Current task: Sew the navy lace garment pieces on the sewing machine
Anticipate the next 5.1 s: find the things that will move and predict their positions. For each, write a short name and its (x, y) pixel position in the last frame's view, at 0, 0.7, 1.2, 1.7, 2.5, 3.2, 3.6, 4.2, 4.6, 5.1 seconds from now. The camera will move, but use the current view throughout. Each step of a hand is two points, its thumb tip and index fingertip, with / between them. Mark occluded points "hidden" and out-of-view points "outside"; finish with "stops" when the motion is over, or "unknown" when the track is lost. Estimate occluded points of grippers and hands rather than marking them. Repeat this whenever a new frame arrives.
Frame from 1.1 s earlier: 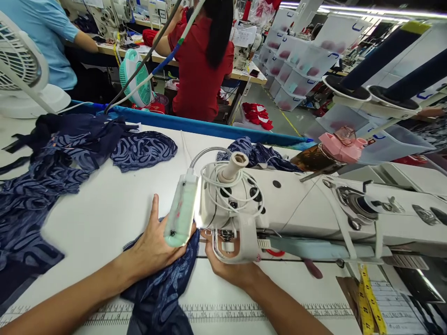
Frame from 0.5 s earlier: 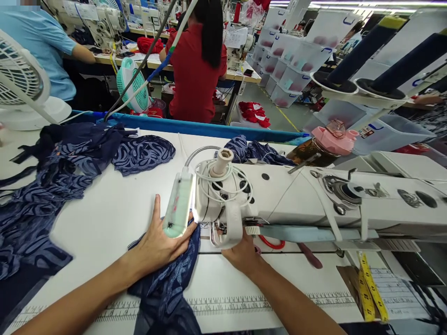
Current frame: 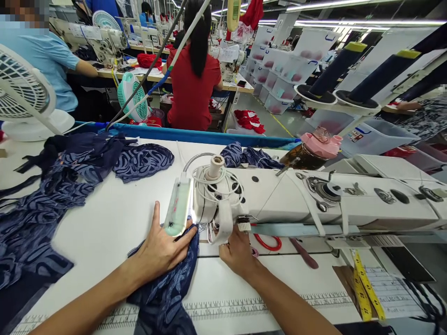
navy lace garment: (166, 287) (167, 289) (168, 274) (170, 279) (167, 281) (168, 275) (168, 269) (170, 269) (171, 265) (172, 258)
left hand: (186, 242)/(195, 235) (185, 245)/(192, 248) (179, 236)/(186, 241) (191, 244)/(196, 245) (189, 252)/(196, 240) (184, 238)/(194, 230) (184, 238)/(195, 234) (182, 237)/(197, 229) (182, 235)/(194, 226) (182, 228)/(191, 226)
right hand: (226, 233)/(216, 233) (215, 234)/(214, 242) (211, 234)/(211, 244) (208, 243)/(199, 241) (213, 259)/(198, 256) (213, 252)/(197, 238) (212, 249)/(197, 237) (211, 246)/(197, 234) (213, 242)/(200, 234) (216, 240)/(213, 246)

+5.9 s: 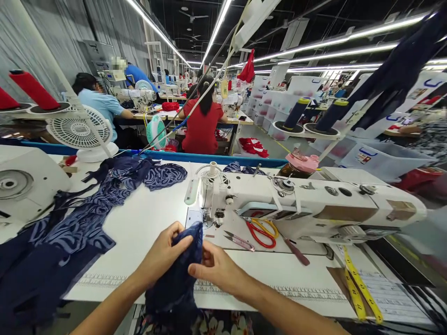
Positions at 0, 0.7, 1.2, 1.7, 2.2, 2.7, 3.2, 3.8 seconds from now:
navy lace garment: (178, 274) (185, 285) (203, 290) (213, 296) (198, 266) (204, 273) (209, 283) (209, 286)
left hand: (192, 233)/(182, 242) (197, 251)/(190, 255) (210, 273)/(215, 275) (217, 279)/(205, 287) (183, 234)/(185, 230) (207, 259)/(205, 252) (216, 260)/(211, 269) (215, 262)/(206, 272)
right hand: (188, 267)/(188, 253) (204, 255)/(203, 255) (204, 274)/(210, 279) (214, 291)/(224, 294) (231, 242)/(223, 239) (220, 255)/(214, 247) (218, 259)/(215, 261) (215, 265)/(216, 266)

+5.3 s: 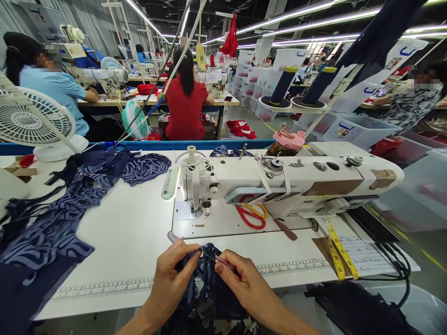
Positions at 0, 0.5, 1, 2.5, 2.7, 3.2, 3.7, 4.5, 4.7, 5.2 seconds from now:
navy lace garment: (201, 284) (199, 283) (179, 265) (173, 254) (172, 253) (187, 259) (185, 259) (176, 261) (176, 260) (189, 260)
pink thread snips: (223, 263) (231, 220) hidden hidden hidden (238, 222) stops
left hand: (199, 251)/(204, 250) (196, 247)/(196, 255) (192, 236)/(191, 242) (136, 236)/(146, 219) (187, 265)/(194, 250) (194, 238)/(199, 237) (190, 236)/(192, 237) (203, 288)/(207, 265) (205, 286)/(207, 264) (196, 243)/(198, 227)
right hand: (215, 261)/(226, 277) (233, 226)/(234, 220) (212, 243)/(197, 239) (191, 256)/(187, 250) (197, 244)/(190, 230) (207, 235)/(202, 238) (196, 241)/(195, 237) (192, 236)/(197, 236) (191, 235)/(196, 233) (212, 232)/(206, 232)

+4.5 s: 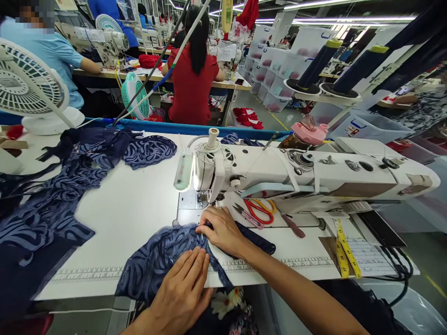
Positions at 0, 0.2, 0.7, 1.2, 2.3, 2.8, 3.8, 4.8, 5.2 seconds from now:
navy lace garment: (182, 251) (182, 250) (195, 251) (191, 275) (194, 284) (191, 275) (191, 277) (184, 286) (184, 294)
pink thread snips: (247, 216) (247, 216) (247, 216) (247, 216) (247, 216) (244, 213) (230, 219) (246, 219) (246, 219)
left hand: (210, 281)/(214, 258) (212, 279)/(214, 257) (202, 234)/(205, 218) (188, 230)/(194, 233) (196, 243)/(203, 249) (192, 238)/(198, 241) (192, 239)/(199, 240) (194, 233)/(188, 241) (190, 244)/(184, 252)
right hand: (197, 226)/(203, 226) (197, 225)/(203, 224) (220, 224)/(213, 224) (215, 262)/(204, 252) (213, 241)/(213, 252) (248, 213)/(242, 214) (229, 218)/(231, 227) (210, 263)/(210, 277) (205, 267)/(204, 260)

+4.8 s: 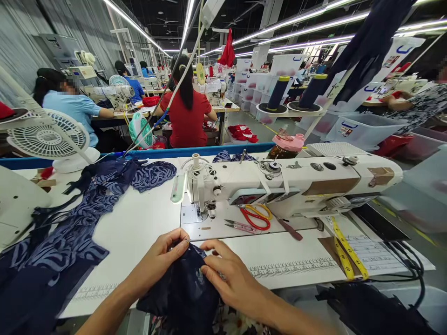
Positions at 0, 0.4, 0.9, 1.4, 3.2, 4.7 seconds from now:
navy lace garment: (185, 287) (184, 292) (183, 287) (187, 288) (159, 250) (168, 241)
left hand: (190, 239)/(187, 248) (187, 248)/(184, 257) (186, 241)/(184, 251) (190, 241)/(187, 252) (194, 236)/(198, 230) (195, 229)/(200, 221)
right hand: (207, 266)/(209, 279) (200, 266)/(202, 263) (203, 260)/(200, 256) (200, 257)/(200, 264) (210, 220)/(200, 218) (217, 230)/(202, 224)

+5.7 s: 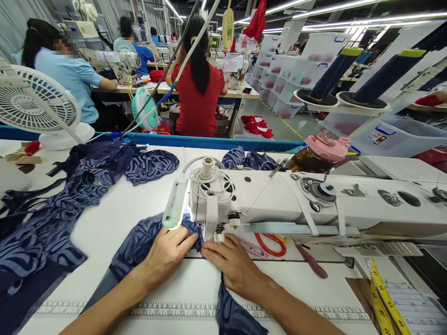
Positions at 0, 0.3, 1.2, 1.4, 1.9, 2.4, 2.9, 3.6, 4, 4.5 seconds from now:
navy lace garment: (164, 249) (166, 250) (171, 248) stops
left hand: (188, 239)/(199, 237) (186, 243)/(201, 238) (186, 239)/(198, 236) (184, 239)/(199, 237) (185, 237)/(200, 231) (185, 241)/(197, 237) (189, 247)/(198, 245) (190, 252)/(200, 245) unknown
right hand: (223, 260)/(202, 253) (223, 261)/(202, 252) (220, 264)/(199, 247) (218, 268)/(198, 252) (221, 264)/(197, 243) (218, 274)/(196, 257) (218, 275)/(196, 258) (216, 278)/(196, 259) (217, 264)/(196, 247) (218, 270)/(196, 255)

